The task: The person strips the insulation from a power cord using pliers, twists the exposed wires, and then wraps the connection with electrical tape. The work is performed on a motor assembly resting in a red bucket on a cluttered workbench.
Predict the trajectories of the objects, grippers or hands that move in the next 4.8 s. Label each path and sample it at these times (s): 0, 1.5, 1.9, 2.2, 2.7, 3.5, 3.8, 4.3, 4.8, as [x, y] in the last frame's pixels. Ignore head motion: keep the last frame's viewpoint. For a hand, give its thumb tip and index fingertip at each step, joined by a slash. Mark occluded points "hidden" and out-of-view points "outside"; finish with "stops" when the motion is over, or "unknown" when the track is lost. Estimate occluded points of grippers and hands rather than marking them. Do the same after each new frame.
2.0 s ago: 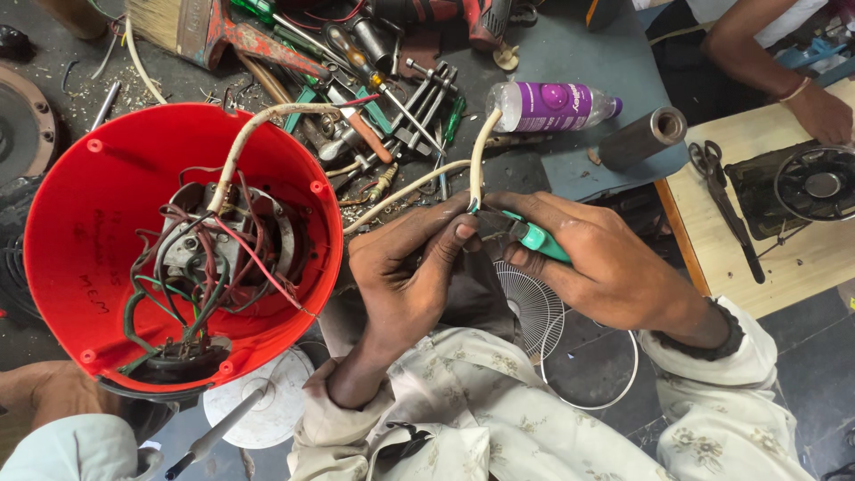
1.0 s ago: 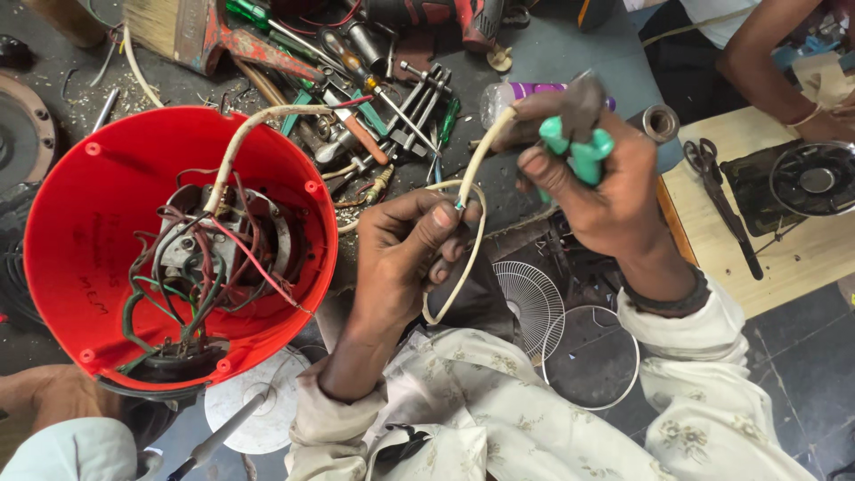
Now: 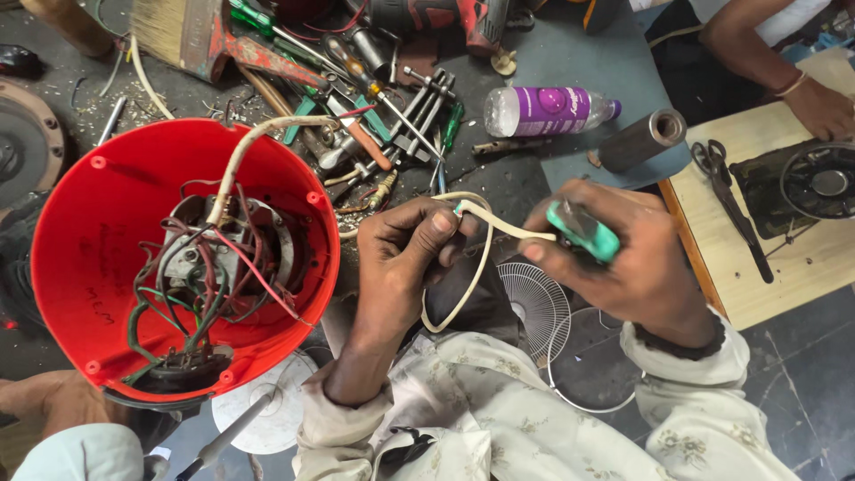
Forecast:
green-handled cutting pliers: [583, 230] [518, 226] [514, 232] [512, 230] [513, 232] [542, 208] [523, 201] [457, 139] [419, 120]
long white power cord: [474, 277] [475, 272] [469, 277] [465, 278] [470, 284] [481, 278] [480, 281] [488, 248] [472, 264]
piece of white cord sheath: [508, 228] [507, 151] [513, 157] [511, 162] [513, 165] [506, 158] [502, 155] [438, 83] [384, 59]
left hand: [451, 213]/[469, 226] [463, 212]/[476, 184] [465, 219]/[479, 189] [459, 217]/[476, 190] [451, 213]/[477, 197] [438, 200]/[476, 186] [443, 197]/[466, 205] [461, 151]/[436, 161] [413, 138]/[399, 170]
right hand: [525, 245]/[539, 224] [503, 242]/[494, 191] [498, 252]/[486, 198] [501, 251]/[486, 199] [506, 258]/[481, 197] [553, 210]/[538, 164] [500, 213]/[493, 143] [463, 150]/[439, 112] [429, 138]/[417, 127]

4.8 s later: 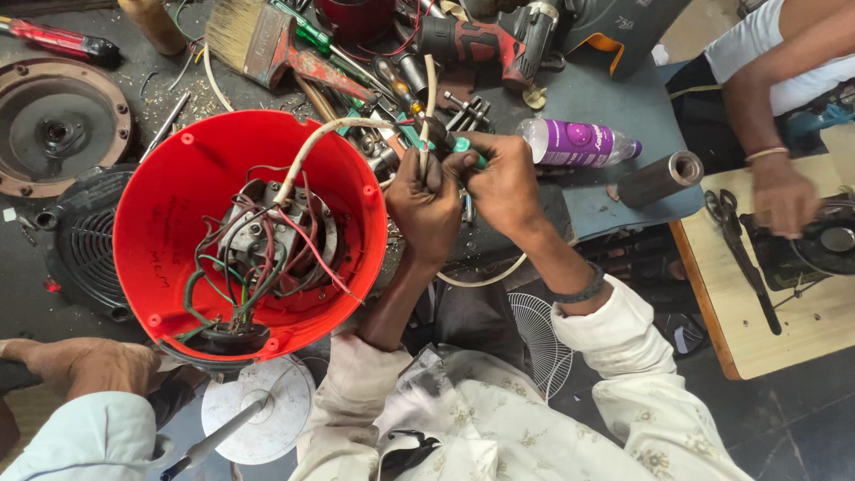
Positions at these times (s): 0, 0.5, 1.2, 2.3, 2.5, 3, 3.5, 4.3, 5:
green-handled cutting pliers: [454, 143] [449, 119] [458, 70] [510, 116] [510, 116] [533, 147] [518, 152] [542, 123] [515, 149]
piece of white cord sheath: [432, 87] [431, 49] [474, 16] hidden hidden hidden hidden hidden hidden
left hand: [449, 158]/[434, 185] [446, 120]/[428, 159] [440, 125]/[430, 169] [467, 159]/[468, 144] [471, 162]/[469, 147] [454, 160]/[462, 149] [460, 164]/[466, 155] [473, 163]/[469, 134] [464, 151]/[468, 150]
right hand: [462, 160]/[452, 150] [442, 141]/[435, 148] [454, 60]/[437, 76] [480, 132]/[476, 124] [481, 138]/[483, 128] [504, 150]/[506, 116] [521, 164]/[503, 109] [509, 130]/[500, 117] [495, 154]/[492, 100]

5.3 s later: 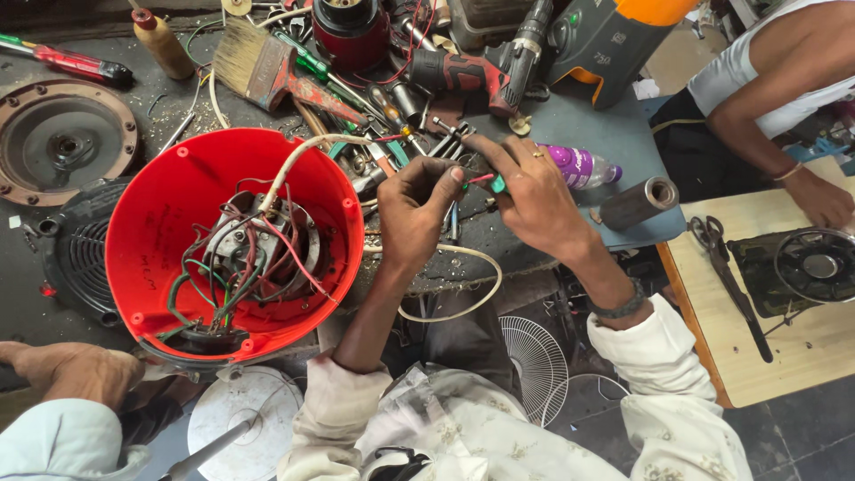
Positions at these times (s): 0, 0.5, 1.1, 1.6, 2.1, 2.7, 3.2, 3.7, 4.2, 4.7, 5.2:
green-handled cutting pliers: [497, 180] [492, 177] [482, 165] [477, 175] [526, 133] [458, 182] stops
short white motor cable with red wire: [302, 147] [302, 147] [302, 147] [302, 147] [302, 147] [302, 147] [334, 164] [338, 173] [343, 166] [340, 167] [334, 170]
left hand: [458, 171]/[461, 171] [496, 191]/[464, 192] [437, 163]/[436, 162] [447, 168]/[443, 174] [429, 171]/[413, 213] [408, 196]/[417, 185] [419, 203]/[411, 181] [441, 202]/[444, 194] [434, 198]/[426, 198] [444, 215]/[444, 199] [444, 222]/[440, 199]
right hand: [499, 186]/[471, 135] [489, 186]/[482, 158] [468, 175]/[471, 121] [487, 178]/[474, 137] [495, 133]/[484, 146] [435, 135]/[432, 110] [457, 171]/[455, 150] [458, 204]/[461, 189] [461, 193]/[464, 180] [462, 200]/[462, 187] [461, 211]/[458, 200]

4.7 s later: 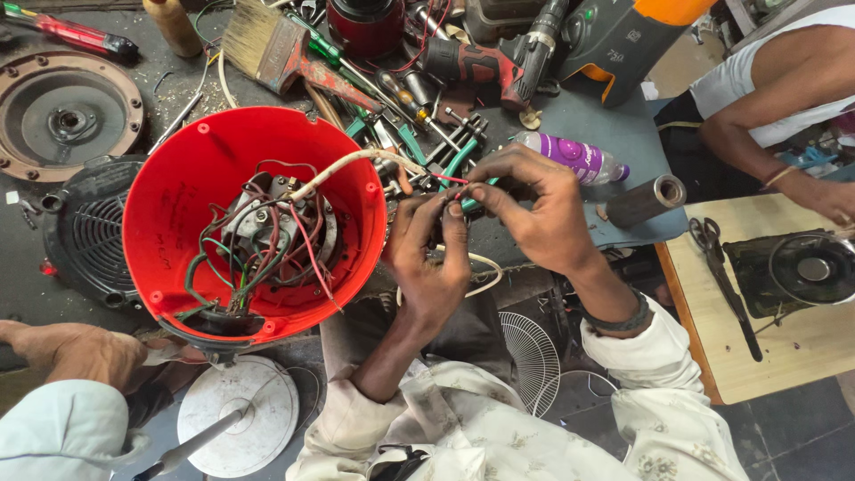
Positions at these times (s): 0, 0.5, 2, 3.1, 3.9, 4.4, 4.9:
long white power cord: [497, 275] [493, 277] [479, 264] [481, 266] [490, 276] [482, 287] [481, 288]
short white motor cable with red wire: [355, 155] [349, 158] [379, 179] [387, 188] [375, 183] [381, 180] [385, 178]
left hand: [455, 208]/[455, 193] [453, 216]/[451, 192] [457, 223]/[457, 213] [461, 233]/[467, 218] [453, 226]/[456, 213] stops
right hand: [474, 194]/[474, 181] [473, 205]/[470, 194] [490, 225]/[491, 202] [489, 225]/[491, 215] [470, 224]/[481, 208] [473, 229]/[479, 214] [481, 218]/[482, 227]

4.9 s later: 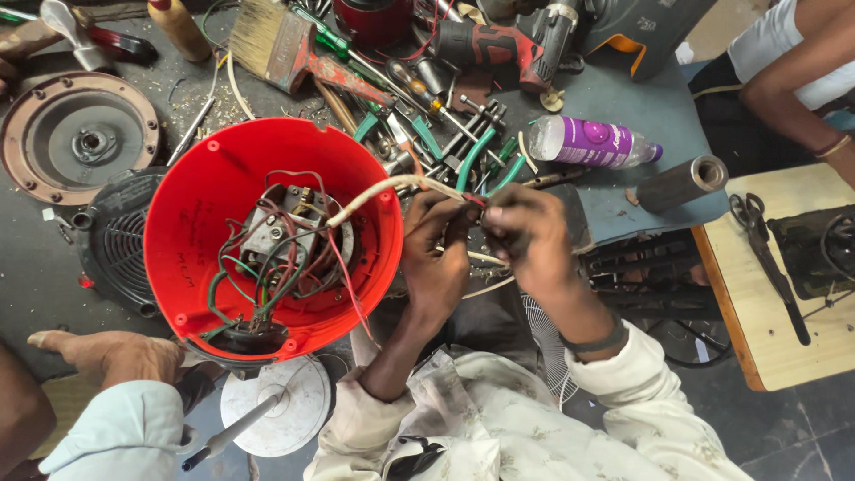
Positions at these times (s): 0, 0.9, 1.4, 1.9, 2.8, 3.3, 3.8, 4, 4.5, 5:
long white power cord: [497, 285] [506, 271] [476, 266] [501, 291] [501, 287] [490, 293] [488, 289] [493, 278] [495, 278] [504, 283]
short white motor cable with red wire: [391, 182] [379, 178] [376, 178] [378, 181] [380, 176] [381, 177] [376, 177] [368, 167] [369, 169] [382, 173]
left hand: [468, 219]/[474, 205] [462, 223]/[458, 204] [464, 221]/[464, 207] [461, 229]/[465, 204] [467, 235]/[469, 213] [483, 230]/[478, 204] [468, 216]/[470, 206] [466, 208]/[465, 198] [467, 205]/[466, 194] [475, 206]/[479, 198]
right hand: [494, 214]/[496, 222] [496, 218]/[493, 218] [480, 227]/[479, 189] [491, 213]/[497, 202] [490, 220]/[487, 206] [490, 219]/[491, 208] [488, 226]/[490, 213] [494, 220]/[497, 208] [487, 213]/[491, 195] [489, 212]/[495, 205]

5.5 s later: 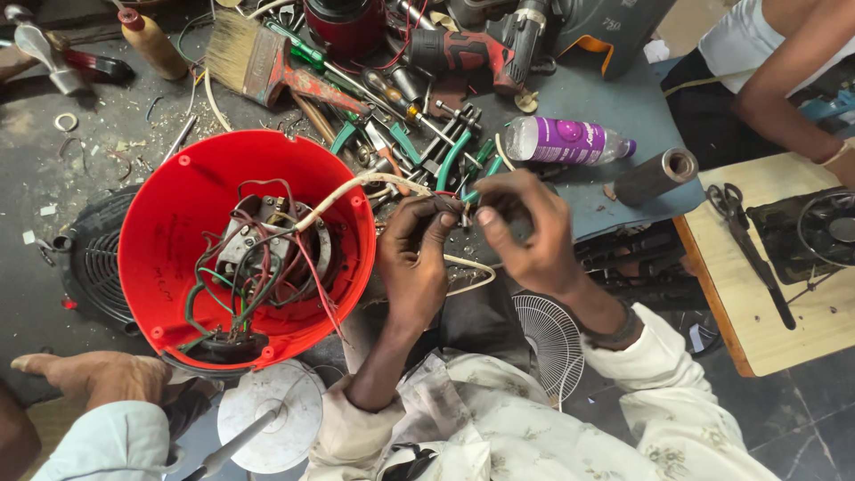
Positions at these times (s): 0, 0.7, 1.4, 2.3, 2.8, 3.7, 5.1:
long white power cord: [489, 274] [469, 262] [452, 251] [467, 283] [461, 286] [463, 250] [363, 207]
short white motor cable with red wire: [361, 180] [364, 184] [359, 186] [365, 183] [365, 187] [373, 216] [358, 219]
left hand: [448, 215]/[453, 208] [447, 214]/[445, 210] [439, 215]/[440, 211] [447, 211]/[456, 204] [448, 216]/[452, 206] [459, 239]/[460, 225] [446, 262]/[449, 245]
right hand: [484, 209]/[484, 187] [472, 217]/[478, 198] [465, 213]/[471, 204] [465, 215]/[474, 207] [466, 219]/[471, 212] [481, 232]/[486, 224] [462, 246]/[476, 227]

